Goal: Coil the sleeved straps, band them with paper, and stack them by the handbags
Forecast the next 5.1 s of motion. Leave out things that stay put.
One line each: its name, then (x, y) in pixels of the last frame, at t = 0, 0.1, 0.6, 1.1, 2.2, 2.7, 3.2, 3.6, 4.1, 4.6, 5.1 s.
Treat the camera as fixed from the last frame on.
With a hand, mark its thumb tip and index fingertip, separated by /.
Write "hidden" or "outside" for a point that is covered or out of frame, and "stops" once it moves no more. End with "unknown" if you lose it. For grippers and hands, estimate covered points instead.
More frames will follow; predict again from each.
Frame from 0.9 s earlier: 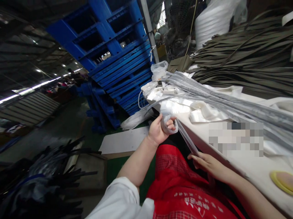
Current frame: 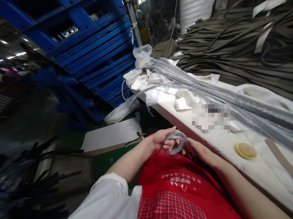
strap in clear plastic sleeve: (177, 141) (183, 139) (202, 168) (200, 170) (199, 169) (201, 169) (200, 171) (207, 177) (207, 177) (209, 179) (214, 183)
white and brown paper strip: (279, 156) (279, 156) (279, 156) (279, 156) outside (207, 173) (206, 170) (206, 162) (217, 169) (221, 183) (224, 189)
left hand: (176, 128)/(181, 144) (177, 125)/(186, 139) (205, 154)/(209, 150) (206, 158)/(207, 163) (204, 155)/(206, 162) (202, 155)/(205, 161) (203, 158)/(207, 163) (213, 172)/(210, 176) (215, 175)/(216, 175) (218, 180)/(220, 180) (215, 175)/(218, 179)
right hand: (189, 139)/(183, 150) (189, 138)/(181, 150) (199, 163)/(199, 164) (201, 169)/(198, 168) outside (210, 177)/(217, 183) (212, 173)/(209, 175) (213, 166)/(211, 169) (222, 166)/(217, 173) (221, 174)/(229, 190) (222, 179)/(230, 195)

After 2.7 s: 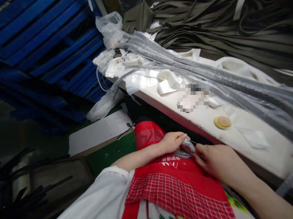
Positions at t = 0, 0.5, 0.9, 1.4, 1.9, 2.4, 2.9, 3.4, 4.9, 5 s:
strap in clear plastic sleeve: (186, 148) (185, 151) (191, 154) (191, 155) (193, 156) (197, 159) (193, 155) (186, 149) (192, 155) (192, 155)
white and brown paper strip: (191, 150) (190, 149) (190, 142) (199, 146) (203, 158) (205, 162) (199, 149) (186, 153) (187, 159) (187, 160)
white and brown paper strip: hidden hidden hidden hidden hidden hidden (197, 170) (196, 160) (263, 120) (263, 120)
left hand: (186, 136)/(189, 140) (188, 138)/(191, 141) (196, 149)/(194, 152) (197, 152)/(199, 150) (200, 156)/(202, 154) (198, 152)/(201, 154) (201, 160)/(198, 152) (184, 149)/(190, 143) (189, 151)/(197, 145) (189, 151)/(198, 146)
right hand: (194, 153)/(200, 157) (195, 150)/(193, 152) (196, 144)/(195, 146) (203, 143)/(199, 149) (203, 150)/(209, 161) (204, 154)/(210, 165) (204, 141)/(205, 149) (206, 168)/(195, 161) (189, 157)/(186, 152) (188, 155)/(185, 151)

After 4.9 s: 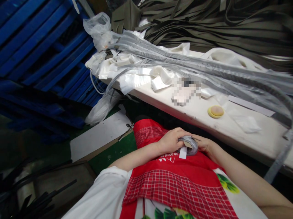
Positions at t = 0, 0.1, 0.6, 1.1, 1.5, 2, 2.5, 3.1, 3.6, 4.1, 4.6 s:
strap in clear plastic sleeve: (189, 145) (189, 146) (187, 147) (189, 149) (185, 138) (186, 141) (186, 141) (186, 143) (194, 133) (208, 142) (204, 134)
white and brown paper strip: (184, 150) (184, 151) (197, 141) (197, 135) (188, 124) (189, 129) (190, 134) (189, 139) (197, 132) (211, 140) (206, 135)
left hand: (186, 142)/(193, 136) (185, 142)/(193, 136) (188, 146)/(197, 137) (190, 151)/(198, 143) (187, 140)/(192, 132) (191, 140)/(192, 135) (190, 136)/(189, 132) (192, 144)/(189, 140) (204, 132)/(200, 130) (219, 140)/(213, 137) (212, 136)/(209, 131)
right hand: (186, 148)/(183, 144) (185, 146)/(183, 143) (193, 140)/(187, 139) (196, 133)/(194, 131) (194, 145)/(187, 140) (195, 136)/(190, 136) (189, 133)/(191, 130) (192, 138)/(191, 140) (243, 143)/(238, 130) outside outside

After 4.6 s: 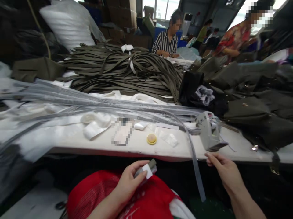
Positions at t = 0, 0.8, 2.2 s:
strap in clear plastic sleeve: (145, 171) (128, 169) (202, 97)
white and brown paper strip: (147, 171) (129, 167) hidden
small piece of clear tape: (206, 155) (132, 170) hidden
left hand: (149, 171)/(150, 163) (131, 168)/(131, 160) (124, 156)/(126, 153)
right hand: (205, 154)/(204, 156) (131, 174)/(136, 179) (200, 78)/(200, 78)

